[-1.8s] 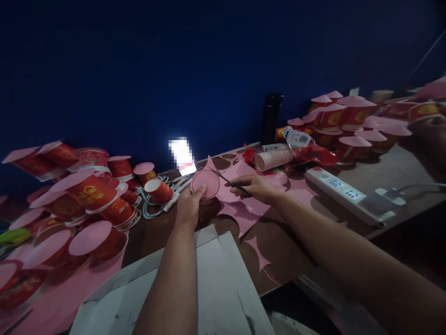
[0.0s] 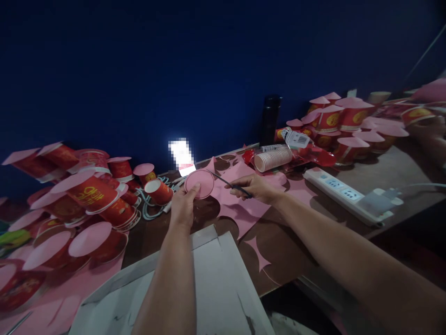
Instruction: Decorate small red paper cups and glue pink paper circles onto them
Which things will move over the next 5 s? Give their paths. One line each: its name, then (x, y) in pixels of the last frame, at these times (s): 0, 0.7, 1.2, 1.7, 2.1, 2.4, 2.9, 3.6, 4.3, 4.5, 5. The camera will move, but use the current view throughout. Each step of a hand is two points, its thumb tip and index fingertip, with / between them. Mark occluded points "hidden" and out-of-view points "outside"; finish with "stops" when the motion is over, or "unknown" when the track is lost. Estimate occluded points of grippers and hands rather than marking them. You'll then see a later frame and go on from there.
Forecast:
small paper cup with pink paper circle: (200, 184) (201, 186) (202, 185) (201, 186) (199, 185) (203, 186) (202, 187) (201, 185) (198, 183) (197, 181) (180, 180)
black-handled scissors: (232, 185) (230, 189) (231, 188) (231, 188) (230, 188) (231, 189) (231, 188) (232, 188) (228, 186) (228, 190) (226, 192)
left hand: (201, 183)/(200, 180) (205, 183)/(202, 183) (205, 184)/(203, 181) (203, 184)/(203, 182) (201, 183)/(201, 182) (206, 185)/(204, 182) (206, 184)/(204, 182) (204, 184)/(203, 182) (204, 184)/(199, 182) (201, 185)/(197, 186) (185, 181)/(183, 188)
right hand: (231, 192)/(225, 187) (228, 195)/(224, 189) (229, 194)/(224, 188) (229, 194)/(224, 188) (229, 194)/(224, 188) (229, 194)/(224, 189) (230, 193)/(224, 188) (229, 193)/(225, 188) (225, 191)/(223, 187) (224, 194)/(222, 190) (221, 195)/(221, 193)

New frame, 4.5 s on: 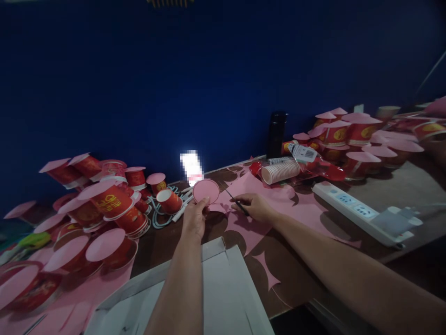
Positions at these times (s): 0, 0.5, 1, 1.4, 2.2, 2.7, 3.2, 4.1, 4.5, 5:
small paper cup with pink paper circle: (206, 193) (190, 190) (207, 193) (209, 182) (213, 180) stops
black-handled scissors: (236, 202) (234, 204) (234, 202) (235, 190) stops
left hand: (210, 196)/(206, 197) (196, 192)/(193, 198) (214, 197)/(207, 196) (213, 186)/(208, 188) (215, 181)/(213, 183) stops
right hand: (232, 206)/(230, 202) (229, 207)/(228, 204) (230, 205)/(230, 203) (230, 194)/(229, 191) stops

